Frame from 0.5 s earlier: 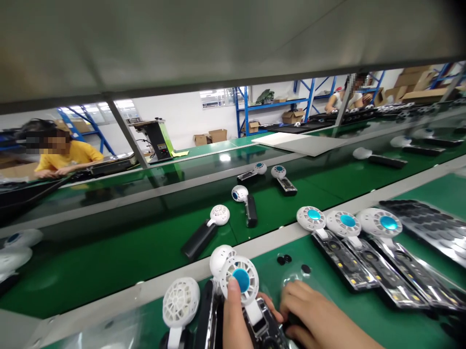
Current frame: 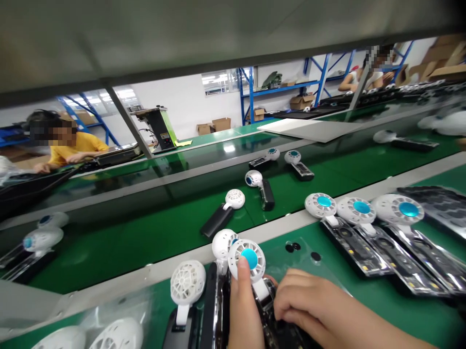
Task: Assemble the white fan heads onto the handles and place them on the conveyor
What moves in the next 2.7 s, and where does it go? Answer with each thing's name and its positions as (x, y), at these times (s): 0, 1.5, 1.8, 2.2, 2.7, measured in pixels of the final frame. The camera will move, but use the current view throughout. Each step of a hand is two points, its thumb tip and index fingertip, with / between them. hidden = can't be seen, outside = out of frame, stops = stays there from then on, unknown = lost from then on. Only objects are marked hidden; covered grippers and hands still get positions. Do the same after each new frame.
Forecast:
handheld fan with white head and black handle: (258, 289) (265, 282) (326, 239) (307, 180) (269, 179)
handheld fan with white head and black handle: (223, 213) (223, 213) (223, 213) (258, 190) (262, 257)
left hand: (245, 257)/(253, 254) (260, 254)/(254, 244) unknown
right hand: (286, 310)/(280, 332) (287, 328)/(266, 270) (328, 244)/(299, 230) (296, 176)/(290, 183) (304, 298)/(295, 295)

